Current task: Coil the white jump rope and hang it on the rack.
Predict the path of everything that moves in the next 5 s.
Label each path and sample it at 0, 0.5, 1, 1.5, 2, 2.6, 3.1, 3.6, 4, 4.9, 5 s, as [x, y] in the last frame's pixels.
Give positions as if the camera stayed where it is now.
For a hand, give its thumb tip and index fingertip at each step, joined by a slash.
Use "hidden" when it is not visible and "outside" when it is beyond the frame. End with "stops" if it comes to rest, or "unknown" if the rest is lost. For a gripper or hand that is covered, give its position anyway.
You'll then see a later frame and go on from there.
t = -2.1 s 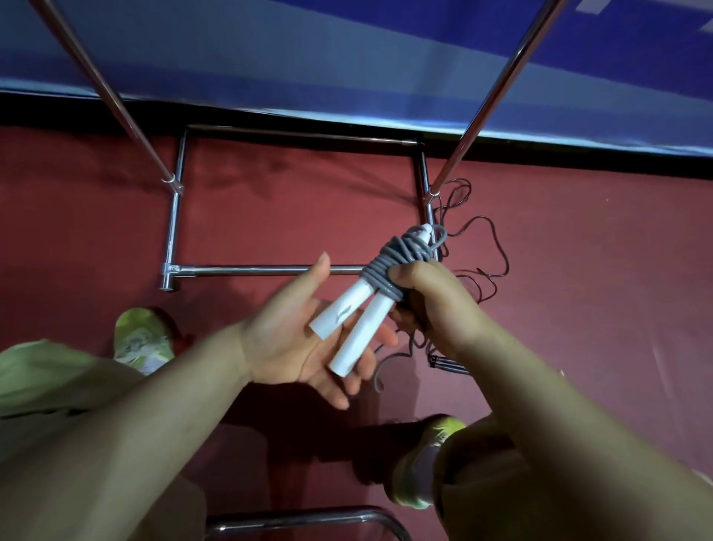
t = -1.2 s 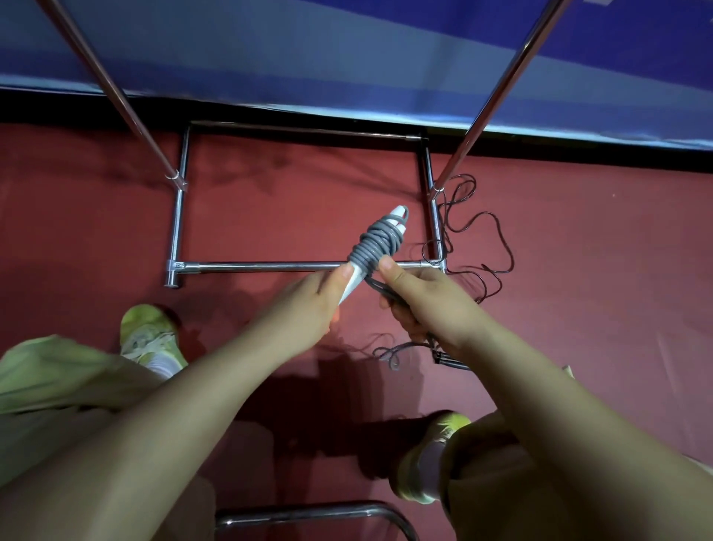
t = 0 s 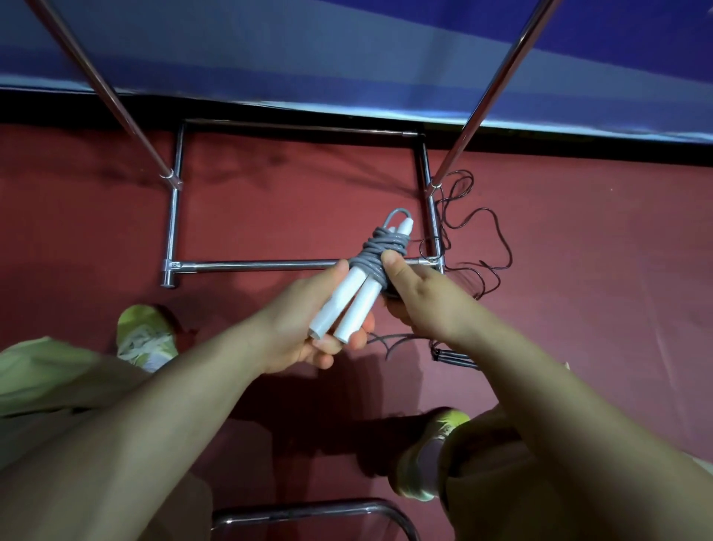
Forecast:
white-handled jump rope with gray cord: [368, 271] [376, 274] [389, 276] [369, 261] [370, 241] [393, 259] [386, 252] [371, 268] [368, 259] [385, 258] [384, 262]
left hand: [354, 258]/[374, 320] [360, 272]/[357, 302] [346, 258]/[408, 351] [347, 256]/[382, 331] [353, 250]/[378, 293] [378, 312]/[370, 297] [347, 248]/[402, 329] [349, 268]/[370, 328] [345, 264]/[354, 302] [347, 252]/[381, 327] [346, 253]/[373, 325]
right hand: [379, 246]/[400, 294] [372, 257]/[363, 318] [390, 265]/[379, 294] [383, 243]/[374, 302] [389, 237]/[384, 294] [380, 251]/[387, 281] [386, 243]/[396, 291] [376, 257]/[387, 308] [381, 252]/[372, 313] [387, 246]/[381, 289] [385, 245]/[391, 296]

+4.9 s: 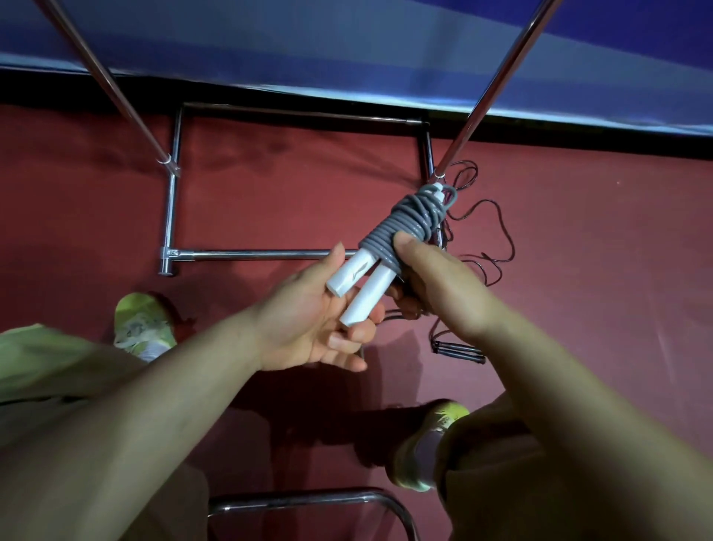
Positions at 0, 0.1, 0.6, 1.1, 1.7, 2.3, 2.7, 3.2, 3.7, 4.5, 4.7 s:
white-handled jump rope with gray cord: [388, 248] [386, 251] [383, 259] [383, 254] [377, 272] [373, 249] [380, 252] [381, 271] [363, 281] [375, 256] [374, 266]
left hand: [348, 240]/[382, 318] [347, 241]/[373, 316] [364, 254]/[353, 317] [383, 295]/[354, 300] [353, 265]/[379, 329] [345, 248]/[360, 304] [365, 270]/[347, 269] [345, 241]/[397, 325] [338, 247]/[363, 317] [372, 271]/[365, 285] [370, 293]/[376, 281]
right hand: [390, 235]/[382, 280] [388, 233]/[392, 287] [388, 249]/[395, 320] [375, 253]/[394, 292] [383, 268]/[393, 308] [376, 256]/[401, 294] [378, 238]/[376, 286] [391, 268]/[387, 290] [373, 272]/[385, 301] [381, 243]/[383, 280] [377, 249]/[383, 272]

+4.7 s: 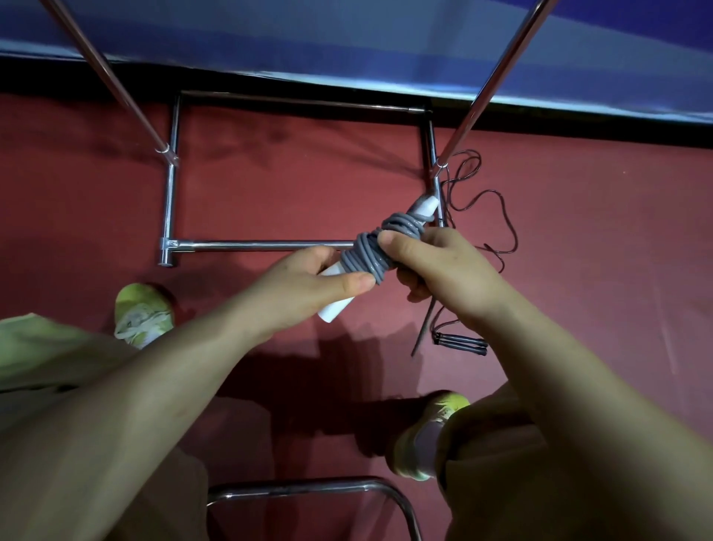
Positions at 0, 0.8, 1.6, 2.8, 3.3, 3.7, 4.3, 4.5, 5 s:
white-handled jump rope with gray cord: [374, 254] [366, 266] [367, 255] [349, 288] [342, 263] [327, 257] [343, 294] [350, 294] [343, 290]
left hand: [370, 282]/[377, 270] [351, 230]/[374, 312] [363, 262]/[364, 271] [357, 245]/[359, 314] [332, 222]/[356, 279] [322, 225]/[340, 273] [370, 278]/[368, 292] [376, 288]/[378, 284] [354, 251]/[377, 264]
right hand: [377, 236]/[384, 261] [382, 251]/[377, 263] [374, 243]/[370, 279] [371, 270]/[386, 304] [383, 290]/[402, 293] [408, 264]/[391, 258] [379, 250]/[374, 240] [389, 237]/[385, 234] [400, 223]/[392, 205]

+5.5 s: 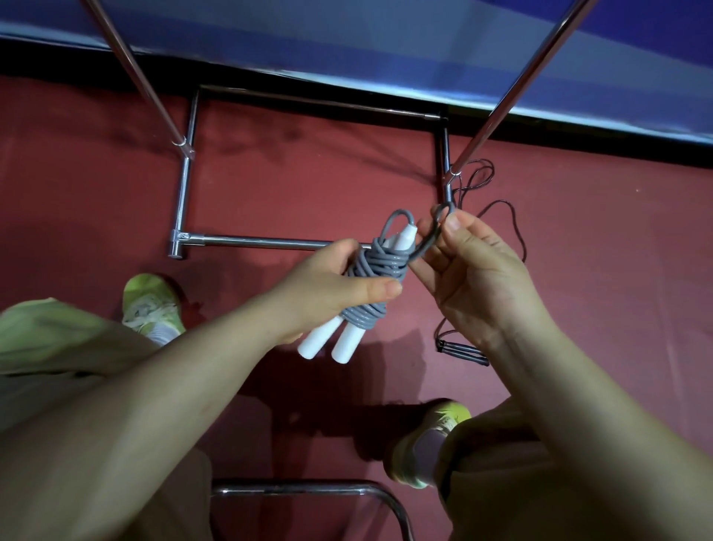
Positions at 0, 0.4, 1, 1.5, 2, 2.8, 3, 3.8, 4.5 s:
white-handled jump rope with gray cord: [364, 290] [355, 297] [356, 299] [356, 317] [353, 293] [354, 306] [357, 325] [354, 322] hidden
left hand: [399, 295]/[387, 271] [395, 300]/[357, 281] [380, 278]/[383, 250] [392, 295]/[418, 241] [370, 258]/[390, 240] [379, 277]/[394, 254] [385, 294]/[387, 265] [394, 304]/[395, 310] unknown
right hand: [439, 220]/[431, 213] [408, 243]/[408, 244] [408, 255]/[403, 256] [412, 253]/[412, 267] [419, 243]/[394, 239] [428, 221]/[410, 234] [399, 247]/[408, 267] [414, 250]/[404, 257] unknown

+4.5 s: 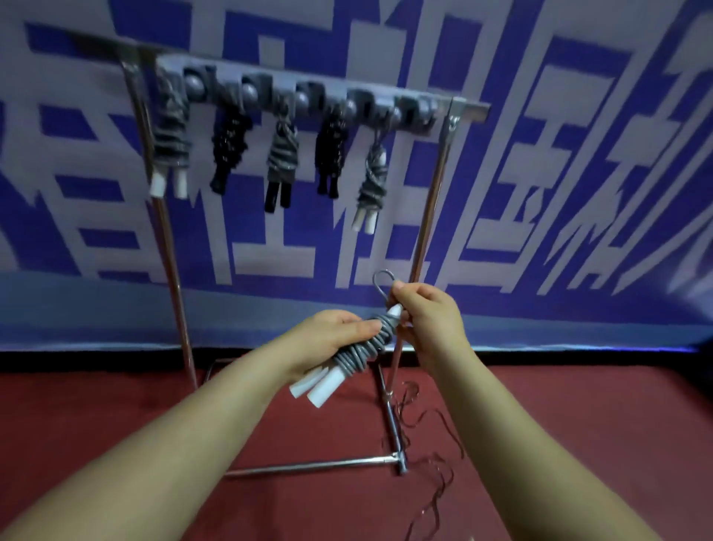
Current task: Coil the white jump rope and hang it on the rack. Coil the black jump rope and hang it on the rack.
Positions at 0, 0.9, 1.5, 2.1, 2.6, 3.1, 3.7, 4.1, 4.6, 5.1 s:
white-handled jump rope with gray cord: [355, 352] [411, 178] [405, 194] [410, 189] hidden hidden hidden hidden hidden hidden
black jump rope: [435, 502] [435, 502] [435, 502] [435, 502] [435, 502] outside outside [391, 530] [336, 473] [316, 447]
left hand: [384, 330]/[376, 340] [433, 137]/[425, 173] [420, 167]/[415, 186] [377, 356]/[371, 352] [382, 461]/[383, 467] [373, 504]/[374, 515] [353, 512]/[353, 529] [342, 499]/[349, 512] [332, 439]/[351, 472] [336, 445]/[336, 452]
right hand: [392, 283]/[388, 299] [448, 115]/[442, 124] [435, 145]/[430, 148] [392, 365]/[387, 369] [412, 477]/[408, 491] [409, 503]/[423, 520] [392, 519]/[391, 534] [382, 509]/[377, 516] [363, 455]/[358, 451] [371, 403]/[375, 425]

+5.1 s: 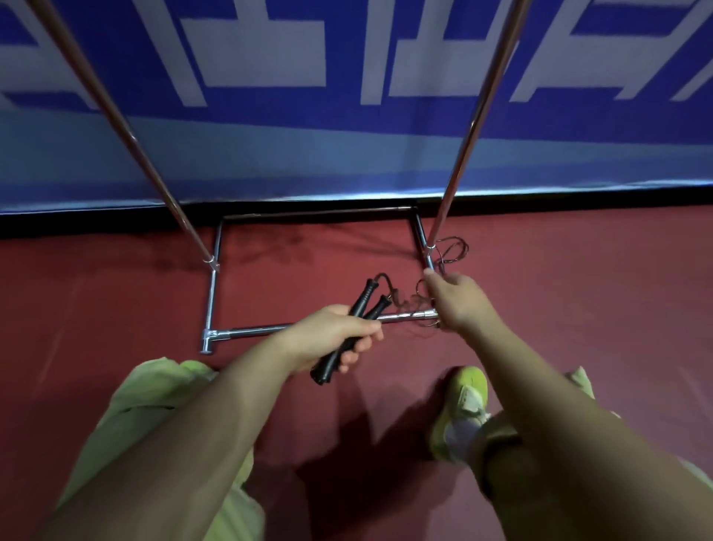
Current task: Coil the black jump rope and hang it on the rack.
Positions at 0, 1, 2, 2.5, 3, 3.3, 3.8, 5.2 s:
black jump rope: [351, 332] [339, 326] [330, 343] [350, 325] [334, 313] [331, 317] [337, 315] [382, 337]
left hand: [379, 329]/[380, 339] [365, 297]/[371, 324] [361, 350]/[358, 339] [378, 314]/[395, 303] [361, 293]/[362, 292] [358, 284]/[362, 310] [347, 263]/[346, 312] [393, 329]/[370, 349]
right hand: [425, 271]/[430, 299] [372, 269]/[360, 275] [371, 319]/[365, 324] [371, 266]/[375, 283] [368, 271]/[369, 291] [361, 274]/[373, 294] [359, 278]/[371, 295] [377, 311]/[385, 306]

